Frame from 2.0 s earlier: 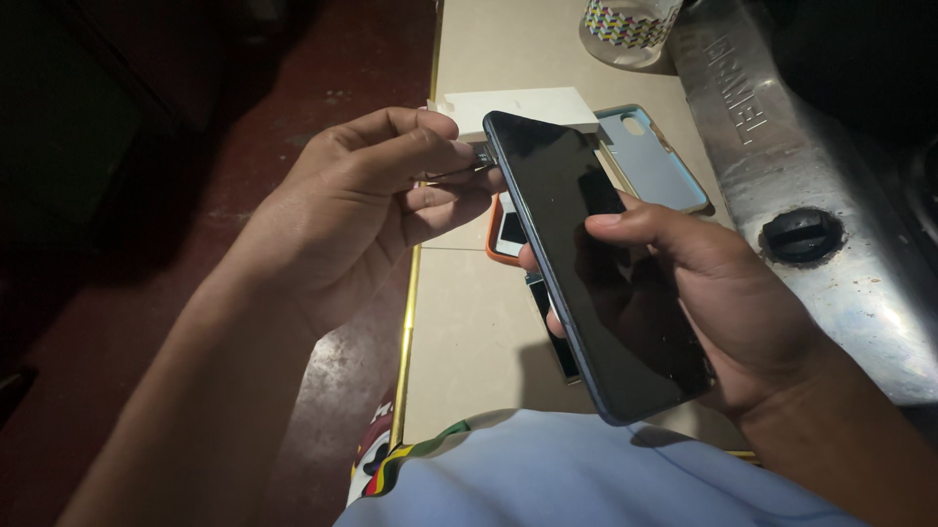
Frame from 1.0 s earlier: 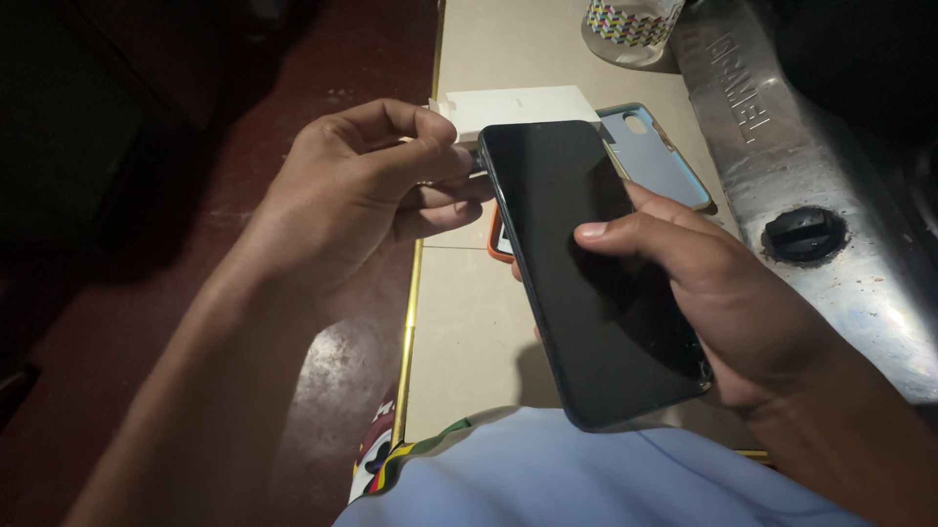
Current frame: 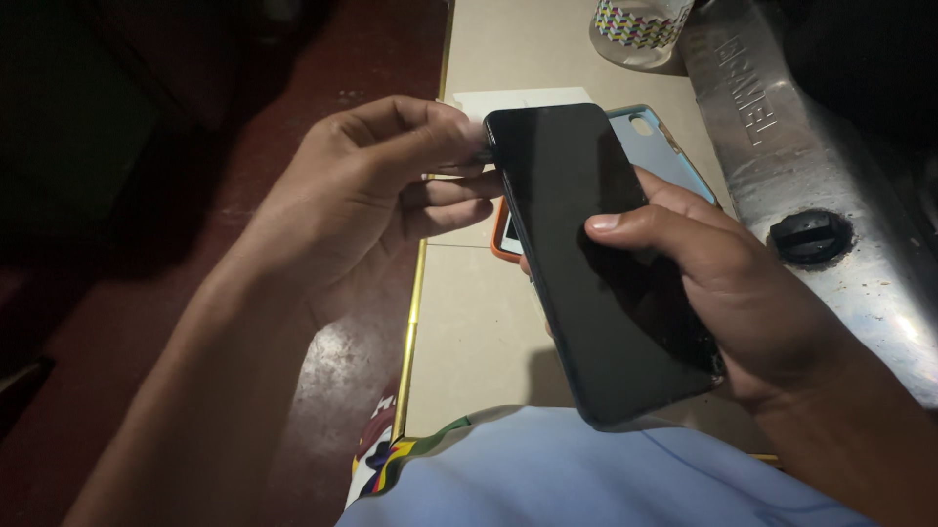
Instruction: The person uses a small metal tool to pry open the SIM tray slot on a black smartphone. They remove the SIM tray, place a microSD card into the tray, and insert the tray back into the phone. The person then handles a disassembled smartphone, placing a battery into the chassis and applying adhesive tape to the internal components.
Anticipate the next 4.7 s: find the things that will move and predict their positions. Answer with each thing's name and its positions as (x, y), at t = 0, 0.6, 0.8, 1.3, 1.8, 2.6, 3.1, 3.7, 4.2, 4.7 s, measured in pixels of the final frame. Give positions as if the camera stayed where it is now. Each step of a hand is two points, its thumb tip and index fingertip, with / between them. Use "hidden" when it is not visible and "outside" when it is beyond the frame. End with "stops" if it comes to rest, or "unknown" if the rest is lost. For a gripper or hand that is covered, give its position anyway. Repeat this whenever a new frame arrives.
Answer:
black smartphone: (601, 261) (630, 239) (632, 240) (626, 246) (638, 244) (641, 243) (640, 245) stops
SIM tray: (485, 151) (498, 138) (499, 141) (496, 145) (483, 142) (456, 140) (446, 140) (440, 150) (457, 167) (460, 176)
black microSD card: hidden (514, 138) (516, 139) (506, 145) (495, 140) (465, 140) (453, 144) (440, 156) (455, 176) (461, 184)
left hand: (447, 113)/(462, 134) (450, 124)/(470, 166) (460, 151)/(478, 176) (466, 141)/(483, 175) (453, 136)/(468, 166) (416, 124)/(440, 128) (411, 108)/(440, 127) (420, 121)/(450, 139) (434, 142)/(463, 149) (443, 154)/(472, 164)
right hand: (601, 220)/(557, 211) (630, 207)/(590, 170) (638, 209)/(597, 183) (631, 214)/(595, 182) (639, 208)/(606, 201) (642, 208)/(612, 196) (641, 214)/(605, 193) (641, 214)/(606, 199) (638, 216)/(600, 193) (638, 216)/(603, 202)

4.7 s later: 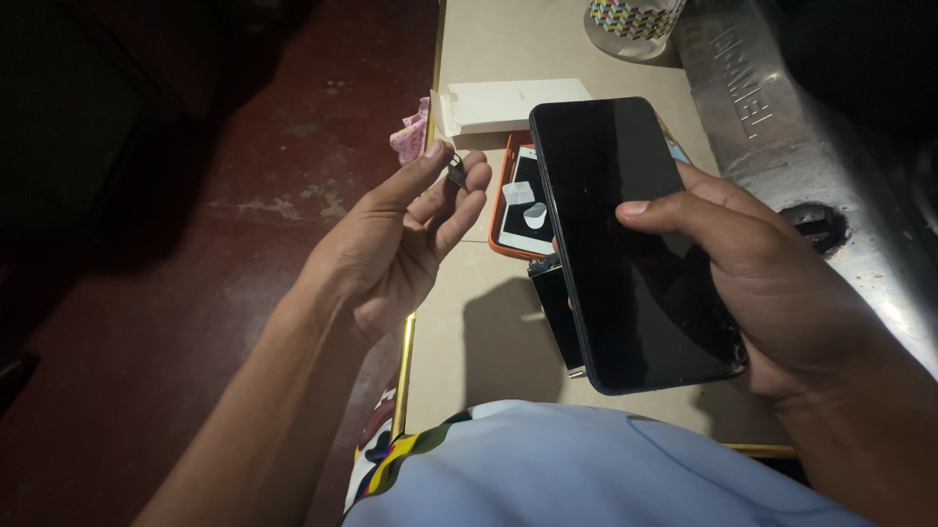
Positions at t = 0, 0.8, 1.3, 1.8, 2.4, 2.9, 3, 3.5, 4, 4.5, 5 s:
black smartphone: (635, 244) (603, 258) (582, 254) (565, 282) stops
SIM tray: (456, 170) (477, 177) (490, 200) (498, 191) (522, 178) (481, 175) (486, 172) (494, 170) (505, 170) (540, 169) (545, 174)
black microSD card: (457, 177) hidden hidden hidden hidden hidden (578, 176) (583, 154) (564, 179) (549, 184) (545, 189)
left hand: (438, 148)/(468, 157) (466, 176)/(486, 162) (473, 194)/(490, 191) (485, 183)/(503, 166) (512, 169)/(528, 137) (463, 142)/(488, 147) (470, 146)/(493, 143) (475, 139)/(498, 132) (489, 133)/(511, 129) (512, 131)/(553, 142) (526, 131)/(567, 148)
right hand: (636, 208)/(601, 194) (596, 232)/(572, 207) (581, 249)/(612, 191) (569, 256)/(591, 198) (533, 226)/(523, 200) (581, 196)/(575, 189) (595, 189)/(577, 172) (602, 165)/(598, 159) (577, 198)/(570, 170) (562, 198)/(562, 194) (567, 193)/(550, 210)

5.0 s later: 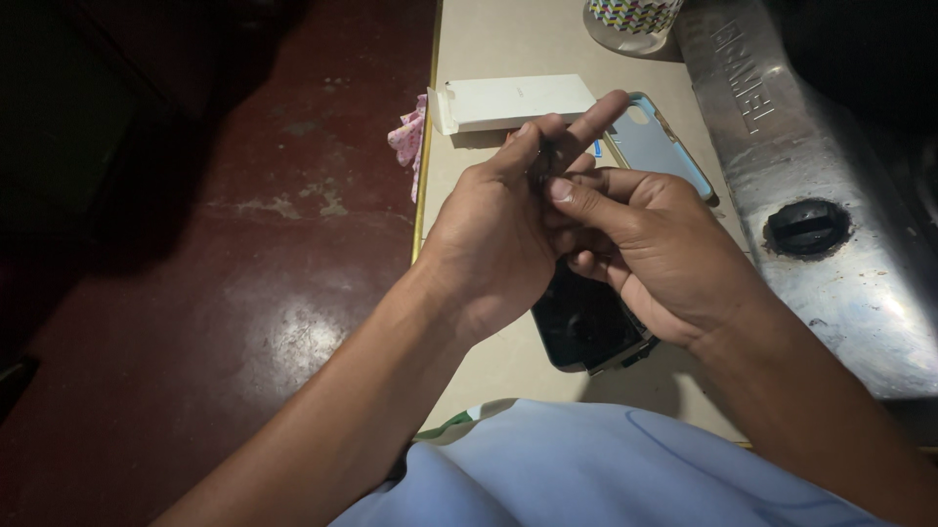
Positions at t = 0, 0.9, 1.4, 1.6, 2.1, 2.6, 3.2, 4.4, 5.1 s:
black smartphone: (573, 293) (573, 293) (557, 276) (558, 275) (562, 264) (596, 215) (599, 228) (611, 232) (611, 233)
SIM tray: (544, 164) (540, 172) (473, 142) (480, 144) (494, 150) (504, 159) (524, 162) (513, 160) (514, 161)
left hand: (524, 120)/(566, 138) (530, 161)/(536, 172) (460, 147)/(470, 157) (466, 148)/(477, 163) (476, 155)/(487, 168) (489, 159)/(499, 169) (508, 160)/(508, 171) (496, 162)/(495, 167) (499, 163)/(498, 173)
right hand: (566, 183)/(550, 201) (578, 175)/(565, 190) (554, 283)/(588, 242) (564, 269)/(583, 253) (585, 230)/(578, 230) (635, 199)/(602, 205) (628, 195)/(598, 196) (644, 182)/(617, 193) (646, 189)/(619, 194)

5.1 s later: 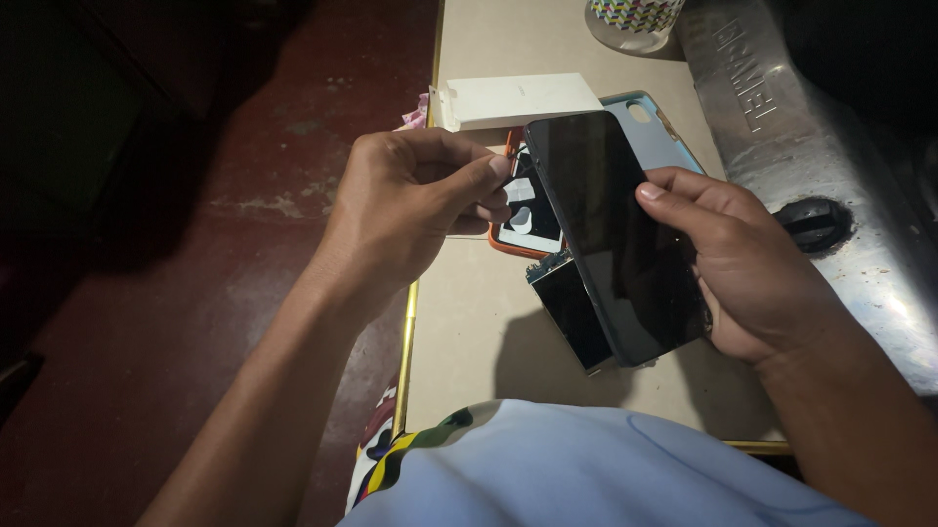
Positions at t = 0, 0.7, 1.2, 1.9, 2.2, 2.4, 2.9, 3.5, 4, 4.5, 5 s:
black smartphone: (613, 236) (612, 240) (618, 238) (616, 237) (623, 238) (625, 239) (626, 241) (632, 248) (636, 246) (631, 274) (594, 266)
SIM tray: (516, 164) (516, 186) (514, 183) (508, 171) (509, 171) (510, 171) (509, 170) hidden hidden hidden hidden
left hand: (501, 165)/(500, 176) (503, 171)/(505, 183) (499, 175)/(502, 188) (464, 133)/(504, 162) (480, 165)/(504, 182) (488, 184)/(516, 161) (493, 176)/(519, 161) (507, 178)/(536, 167) (515, 173)/(523, 94) (518, 193)/(530, 135) (505, 149)/(544, 135)
right hand: (647, 192)/(620, 198) (648, 192)/(617, 195) (643, 193)/(615, 197) (648, 188)/(614, 196) (658, 185)/(625, 194) (657, 186)/(628, 187) (652, 186)/(621, 186) (663, 187)/(620, 185) (659, 187)/(617, 183) (652, 215)/(622, 223) (630, 238)/(606, 213)

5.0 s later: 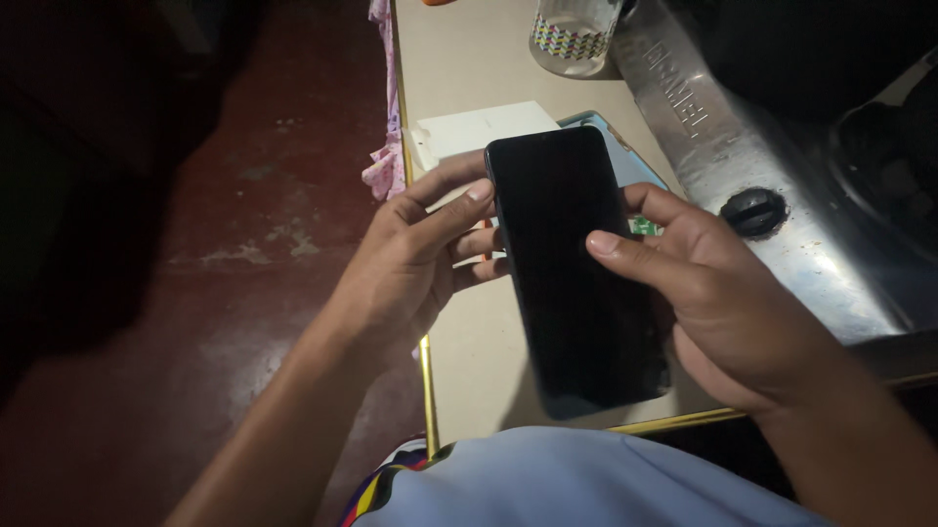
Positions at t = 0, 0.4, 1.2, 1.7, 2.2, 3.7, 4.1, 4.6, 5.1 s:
black smartphone: (576, 271) (513, 276) (473, 338) (483, 348) (504, 368) (509, 397) stops
phone display with circuit board chassis: (566, 311) (566, 311) (566, 311) (566, 311) (590, 351) (579, 365) (585, 357) (590, 350) (581, 354)
left hand: (490, 180)/(518, 164) (490, 235)/(518, 237) (461, 296)/(478, 299) (466, 314)/(455, 298) (485, 320)/(462, 324) (493, 348)/(451, 337) (489, 334)/(457, 340) (529, 265)/(510, 189) (517, 250)/(497, 216)
right hand: (603, 244)/(579, 225) (565, 264)/(545, 234) (529, 345)/(521, 337) (557, 351)/(565, 333) (599, 343)/(623, 324) (605, 343)/(619, 337) (609, 342)/(621, 337) (609, 338)/(620, 339) (602, 338)/(622, 330)

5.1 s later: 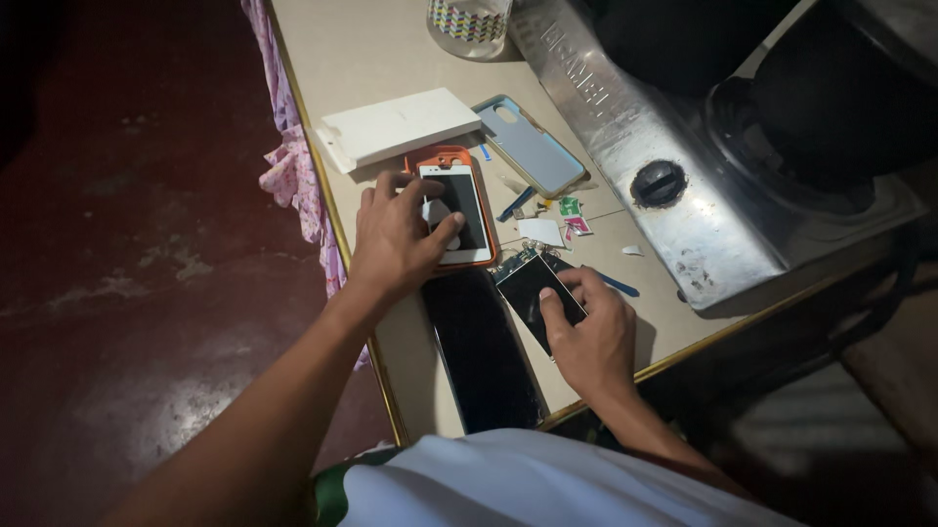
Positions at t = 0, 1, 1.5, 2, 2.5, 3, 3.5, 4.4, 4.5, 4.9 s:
phone display with circuit board chassis: (539, 299) (543, 298) (536, 294) (536, 299) (539, 294) (588, 269) (606, 262) (652, 253) (662, 255) (632, 262)
white phone front panel: (456, 214) (456, 214) (456, 214) (456, 214) (456, 214) (456, 214) (450, 216) (461, 188) (475, 169) (466, 165)
left hand: (459, 224)/(435, 195) (461, 230)/(439, 211) (447, 211)/(433, 210) (445, 210)/(433, 212) (443, 196)/(432, 206) (442, 229)/(437, 215) (442, 202)/(428, 200) (484, 145)/(476, 124) (479, 127)/(468, 105) (445, 117)/(435, 102)
right hand: (546, 292)/(561, 283) (545, 290)/(561, 278) (569, 290)/(576, 261) (564, 294)/(572, 270) (542, 314)/(572, 296) (605, 262)/(597, 257) (616, 246)/(599, 248) (669, 223)/(624, 254) (693, 219)/(636, 252) (610, 247)/(614, 255)

